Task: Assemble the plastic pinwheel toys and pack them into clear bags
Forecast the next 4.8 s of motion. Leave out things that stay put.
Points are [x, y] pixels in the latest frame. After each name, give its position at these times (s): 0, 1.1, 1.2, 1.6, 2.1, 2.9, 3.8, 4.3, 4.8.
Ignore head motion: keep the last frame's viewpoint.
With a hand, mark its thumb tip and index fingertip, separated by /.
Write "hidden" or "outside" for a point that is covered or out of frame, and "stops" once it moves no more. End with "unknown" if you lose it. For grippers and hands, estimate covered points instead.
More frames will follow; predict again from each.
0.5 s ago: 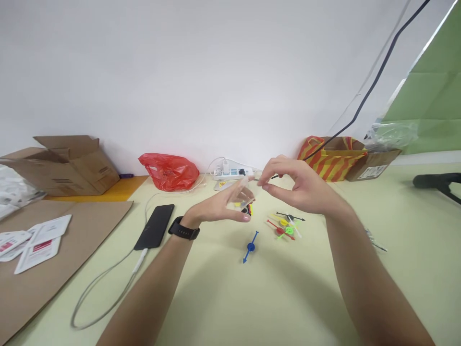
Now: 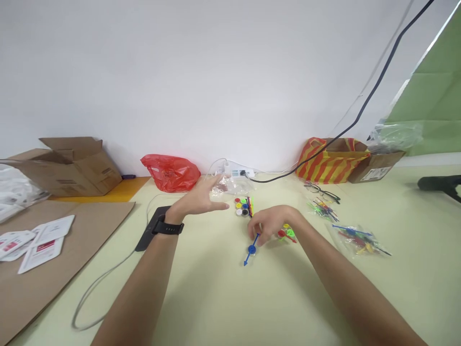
clear plastic bag: [229, 185] [242, 192] [238, 193] [232, 194] [232, 190] [232, 197] stops
blue pinwheel: [252, 249] [247, 201] hidden hidden hidden hidden hidden hidden hidden
red pinwheel: [282, 233] [282, 233] [282, 233] [282, 233] [282, 233] [282, 234] [257, 180] hidden hidden
left hand: [230, 206]/[229, 176] [239, 210]/[251, 184] [234, 207]/[248, 186] [232, 207]/[246, 185] [228, 203]/[240, 182] [226, 216]/[235, 201] [234, 211]/[249, 195] [228, 208]/[247, 193] [236, 210]/[248, 196]
right hand: [262, 251]/[256, 242] [269, 187]/[257, 185] [274, 184]/[262, 182] unknown

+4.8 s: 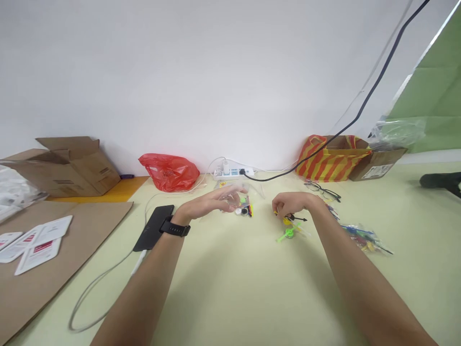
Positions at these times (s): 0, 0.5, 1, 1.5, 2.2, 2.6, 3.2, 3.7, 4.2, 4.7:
clear plastic bag: [234, 195] [235, 196] [233, 197] [238, 197] [240, 196] [242, 193] [242, 191] [242, 190] [242, 190] [244, 201]
bunch of yellow, black and white pinwheels: [289, 219] [282, 201] [287, 160] [262, 177] [252, 185] [254, 183] [252, 182] [251, 185] [242, 191] hidden
left hand: [236, 209]/[248, 195] [239, 210]/[249, 194] [239, 208]/[249, 191] [243, 208]/[251, 188] [251, 206]/[258, 192] [248, 204]/[256, 179] [246, 203]/[257, 177] [246, 201]/[255, 178] [250, 205]/[258, 183] [240, 187]/[261, 181]
right hand: [283, 221]/[279, 217] [274, 198]/[277, 195] [297, 148]/[301, 145] [268, 170]/[272, 166] [258, 183]/[265, 181] [266, 171]/[270, 174] [267, 170]/[269, 168] [274, 161]/[278, 161] [266, 175]/[260, 176] [262, 183]/[257, 180]

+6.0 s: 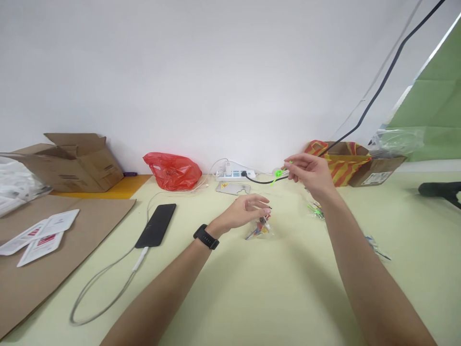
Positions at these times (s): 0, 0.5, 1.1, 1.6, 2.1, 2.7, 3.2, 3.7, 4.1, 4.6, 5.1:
clear plastic bag: [259, 224] [255, 216] [247, 214] [245, 210] [244, 201] [241, 199] [241, 195] [247, 198] [246, 199] [245, 203] [244, 198]
green pinwheel: [279, 174] [259, 199] [245, 214] [243, 206] [237, 202] [234, 203] [232, 201] [237, 203] stops
left hand: [273, 212]/[271, 206] [258, 197]/[261, 198] [247, 192]/[248, 195] [240, 199]/[235, 202] [231, 187]/[232, 188] [234, 181]/[234, 182] [235, 176]/[232, 159] [247, 178]/[247, 178] [237, 179]/[240, 174] [230, 178]/[235, 180] [239, 184]/[238, 172]
right hand: [285, 167]/[285, 164] [261, 196]/[262, 200] [247, 203]/[247, 206] [256, 201]/[260, 209] [256, 189]/[256, 195] [252, 184]/[259, 153] [256, 178]/[261, 182] [256, 174]/[252, 172] [257, 178]/[251, 174] [261, 182]/[255, 181] [255, 180]/[251, 174]

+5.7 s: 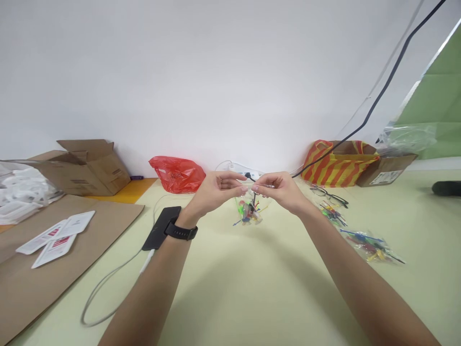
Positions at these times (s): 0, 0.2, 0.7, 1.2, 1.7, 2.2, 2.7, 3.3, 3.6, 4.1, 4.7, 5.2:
left hand: [250, 191]/[250, 183] [250, 191]/[250, 190] [246, 188]/[244, 185] [238, 183]/[240, 181] [240, 183]/[240, 174] [250, 188]/[250, 187] [249, 193]/[244, 198] [238, 187]/[236, 184] [236, 185]/[237, 183] [242, 187]/[240, 187] [239, 183]/[242, 182] [247, 188]/[249, 182]
right hand: [253, 189]/[254, 192] [253, 191]/[254, 194] [259, 182]/[258, 185] [262, 183]/[256, 178] [257, 184]/[254, 178] [256, 185]/[253, 184] [253, 189]/[254, 192] [263, 181]/[261, 182] [264, 181]/[261, 182] [261, 190]/[257, 188] [269, 183]/[263, 180] [260, 185]/[255, 178]

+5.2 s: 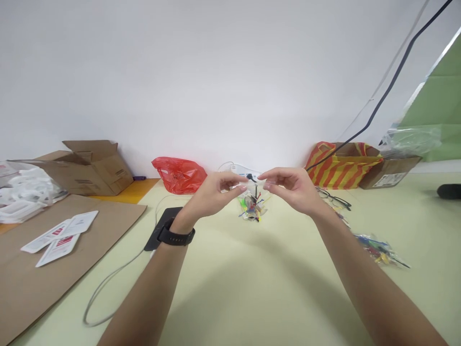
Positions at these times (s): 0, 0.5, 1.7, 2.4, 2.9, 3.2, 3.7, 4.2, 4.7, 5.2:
clear plastic bag: [253, 203] [250, 208] [252, 209] [326, 194] [336, 215] [337, 210] stops
red disc: hidden hidden hidden [244, 204] [244, 204] [244, 204] [243, 207] [241, 214] [238, 221] [238, 223]
white disc: hidden hidden hidden [246, 216] [246, 216] hidden hidden hidden [232, 230] [231, 229]
yellow disc: hidden hidden hidden [245, 209] [245, 209] [243, 210] [241, 211] [238, 217] [235, 224] [234, 223]
blue disc: hidden hidden hidden [252, 210] [252, 210] [252, 211] [251, 212] [252, 216] [255, 222] [255, 222]
bunch of colored arrow sticks: hidden hidden hidden [258, 211] [258, 211] [258, 211] [257, 209] [264, 220] [270, 222] [272, 220]
left hand: [250, 190]/[252, 184] [252, 193]/[249, 198] [243, 190]/[232, 199] [241, 191]/[235, 202] [243, 196]/[240, 202] [251, 209]/[251, 196] [248, 216]/[253, 204] [250, 222]/[254, 215] [241, 225]/[242, 220] [239, 226]/[241, 224]
right hand: [264, 187]/[258, 180] [256, 194]/[260, 206] [263, 192]/[265, 196] [323, 179]/[332, 183] [306, 213]/[316, 213] [266, 207]/[263, 200] [254, 215]/[251, 204] [260, 223]/[257, 212] [276, 226]/[269, 222] [281, 223]/[274, 219]

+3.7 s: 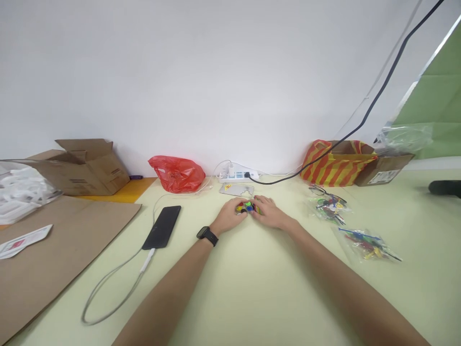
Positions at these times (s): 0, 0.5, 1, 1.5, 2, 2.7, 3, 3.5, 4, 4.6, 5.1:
red disc: [241, 205] [239, 212] [236, 219] [236, 221] [255, 232] [259, 244] stops
yellow disc: [239, 210] [236, 215] [233, 222] stops
blue disc: [249, 210] [249, 213] [252, 219] stops
bunch of colored arrow sticks: [254, 207] [262, 218] [267, 219] [269, 218] [271, 218] stops
red arrow stick: hidden hidden hidden hidden [272, 216] [264, 240] [262, 241] [256, 243] [256, 244] [256, 243] [262, 241]
left hand: [246, 214]/[251, 202] [248, 220]/[252, 212] [239, 223]/[240, 218] [237, 224]/[240, 222] [255, 234]/[257, 231] [263, 249]/[266, 242] [260, 247]/[263, 245] [259, 248]/[263, 245] [258, 248]/[262, 247] [259, 247]/[259, 250] [256, 236]/[254, 235]
right hand: [252, 213]/[248, 202] [258, 221]/[255, 210] [274, 223]/[266, 219] [278, 220]/[272, 217] [282, 214]/[275, 212] [261, 241]/[262, 241] [260, 238]/[262, 238] [261, 240]/[260, 240] [263, 243]/[263, 245] [264, 241]/[264, 242] [266, 228]/[268, 233]

